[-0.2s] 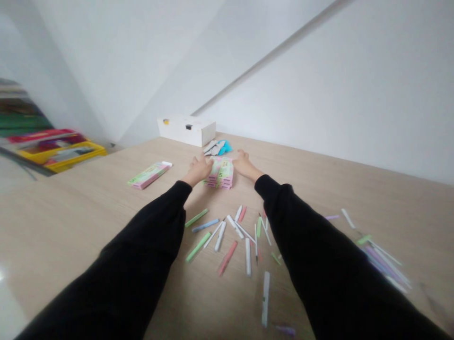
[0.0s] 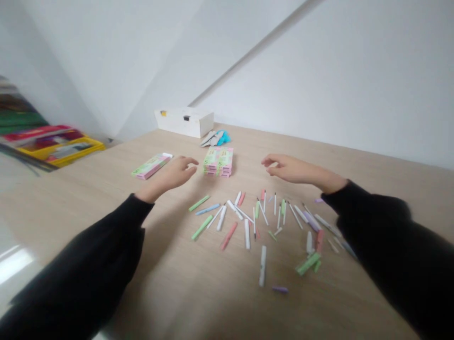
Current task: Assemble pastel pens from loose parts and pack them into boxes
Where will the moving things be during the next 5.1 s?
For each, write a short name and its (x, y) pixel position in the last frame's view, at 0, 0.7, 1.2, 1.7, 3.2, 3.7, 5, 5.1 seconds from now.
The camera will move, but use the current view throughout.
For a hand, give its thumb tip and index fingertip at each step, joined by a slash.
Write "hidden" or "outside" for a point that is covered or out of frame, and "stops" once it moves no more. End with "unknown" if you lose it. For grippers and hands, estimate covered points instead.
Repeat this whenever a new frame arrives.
white pen refill: (429, 321) (429, 321) (429, 321) (423, 302) (316, 289) (304, 279) (253, 252) (251, 254)
white pen barrel: outside outside outside outside hidden (356, 307) (352, 311) (352, 311)
left hand: (197, 167)/(198, 165) (203, 214)/(203, 217) (181, 205)/(183, 229) (189, 219)/(187, 233) (326, 280)/(316, 291) (313, 287)/(309, 297) (254, 248)/(249, 260) (254, 248)/(249, 260)
right hand: (267, 171)/(260, 166) (399, 304)/(378, 290) (351, 286)/(350, 316) (413, 286)/(403, 278) unknown

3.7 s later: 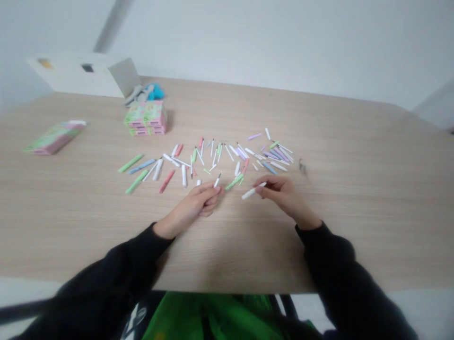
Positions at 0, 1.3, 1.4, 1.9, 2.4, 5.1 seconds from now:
white pen refill: (215, 185) (175, 180) (174, 181) (157, 207) stops
small purple pen plunger: hidden (216, 203) (215, 202) (236, 194) (209, 191) hidden
left hand: (222, 188)/(221, 196) (181, 180)/(179, 189) (181, 180)/(179, 189) (164, 195)/(157, 210) (201, 198)/(203, 204) unknown
right hand: (259, 186)/(259, 187) (217, 201)/(214, 205) (218, 201)/(215, 204) (235, 189)/(231, 186) (210, 192)/(223, 191) (256, 154)/(254, 158)

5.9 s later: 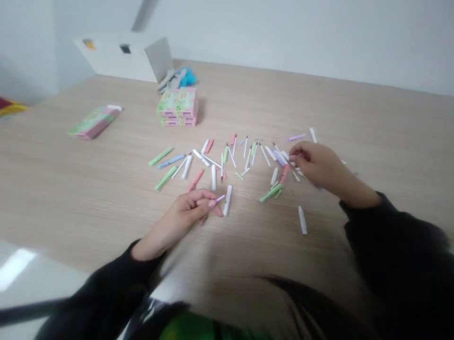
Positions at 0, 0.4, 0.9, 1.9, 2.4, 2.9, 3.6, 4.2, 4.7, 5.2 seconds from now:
small purple pen plunger: (219, 199) (246, 223) (254, 229) (253, 229) (255, 235) (255, 234) (255, 239) (249, 254) (318, 207) (338, 199)
small white pen insert: (289, 158) (259, 222) (276, 216) (263, 228) (264, 229) (264, 230) (260, 241) hidden hidden hidden
left hand: (220, 200)/(221, 211) (247, 226)/(245, 230) (253, 229)/(251, 238) (253, 232)/(249, 238) (253, 238)/(250, 243) (253, 236)/(251, 242) (256, 239)/(252, 242) (262, 251)/(250, 248) (274, 206)/(255, 218) (273, 143)/(276, 146)
right hand: (290, 159)/(287, 162) (263, 223)/(258, 226) (283, 213)/(282, 212) (266, 232)/(268, 227) (266, 230)/(269, 227) (267, 230)/(269, 228) (261, 241)/(264, 239) (248, 262)/(232, 252) (319, 214)/(309, 201) (336, 204)/(329, 192)

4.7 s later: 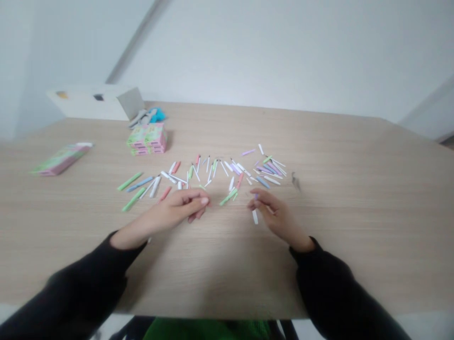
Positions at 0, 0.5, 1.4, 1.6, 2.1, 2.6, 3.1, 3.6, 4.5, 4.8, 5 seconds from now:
small purple pen plunger: (255, 197) (276, 192) (285, 190) (292, 187) (236, 183) (218, 200) hidden hidden hidden hidden hidden
purple upper pen barrel with clip: hidden (231, 164) (257, 149) (230, 180) (214, 215) (211, 209) (205, 209) (197, 213) (194, 204) stops
white pen refill: (224, 168) (224, 168) (224, 168) (224, 168) (224, 168) (224, 168) (224, 168) (224, 168) (211, 169) (206, 167) (200, 163)
left hand: (210, 197)/(204, 211) (226, 158)/(231, 160) (263, 145)/(255, 150) (236, 172)/(228, 174) (215, 215)/(219, 220) (207, 211)/(215, 214) (202, 212)/(211, 216) (197, 217)/(202, 216) (193, 211)/(196, 213) (193, 210)/(196, 211) (193, 211)/(197, 208)
right hand: (255, 202)/(249, 194) (275, 195)/(271, 188) (285, 194)/(280, 187) (286, 190)/(286, 183) (232, 187)/(231, 181) (216, 197)/(207, 196) (227, 191)/(226, 187) (244, 169)/(241, 170) (211, 170)/(211, 167) unknown

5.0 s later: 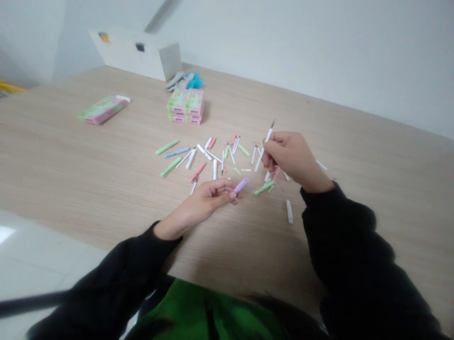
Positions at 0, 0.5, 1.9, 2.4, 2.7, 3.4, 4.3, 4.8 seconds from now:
purple upper pen barrel with clip: (240, 187) (239, 187) (232, 192) (232, 192) (231, 191) (233, 195) stops
white pen refill: (265, 146) (260, 165) (248, 167) (246, 168) (246, 169) (255, 173) (254, 174) (255, 178)
purple tapered lower pen barrel: hidden hidden hidden hidden hidden (305, 166) (297, 145) (290, 153)
left hand: (240, 196)/(241, 194) (240, 195)/(242, 193) (234, 198)/(238, 200) (232, 199)/(237, 200) (232, 197)/(235, 198) (235, 200)/(236, 205) stops
right hand: (260, 147)/(263, 155) (248, 180)/(252, 180) (266, 147)/(265, 151) (270, 152)/(266, 153) (260, 172)/(257, 172) (305, 167)/(302, 168) (297, 149)/(297, 148) (285, 152)/(288, 153)

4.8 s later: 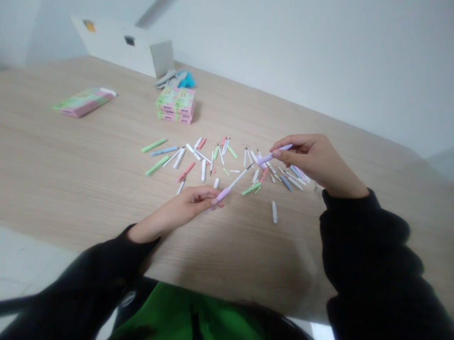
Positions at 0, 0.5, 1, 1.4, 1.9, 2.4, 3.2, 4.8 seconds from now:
open pink and green pen box: (84, 102) (84, 102) (84, 102) (84, 102) (84, 102) (84, 102) (84, 102) (98, 95)
purple upper pen barrel with clip: (222, 195) (222, 196) (225, 195) (228, 200) (225, 205) (226, 200) (232, 206) hidden
white pen refill: (239, 178) (239, 180) (235, 188) hidden hidden hidden hidden hidden
purple tapered lower pen barrel: (274, 155) (265, 160) (250, 179) (254, 184) (255, 188) (254, 181) (277, 188) hidden
left hand: (220, 202)/(225, 205) (220, 202)/(225, 206) (221, 201)/(227, 205) (222, 207)/(222, 221) (224, 210)/(229, 217) (225, 200)/(230, 214) (228, 208)/(232, 215) (121, 95)/(101, 105)
right hand: (269, 154)/(272, 155) (258, 162)/(260, 162) (242, 179)/(245, 177) (242, 188)/(246, 183) (249, 186)/(251, 185) (248, 177)/(249, 183) (253, 190)/(254, 196) unknown

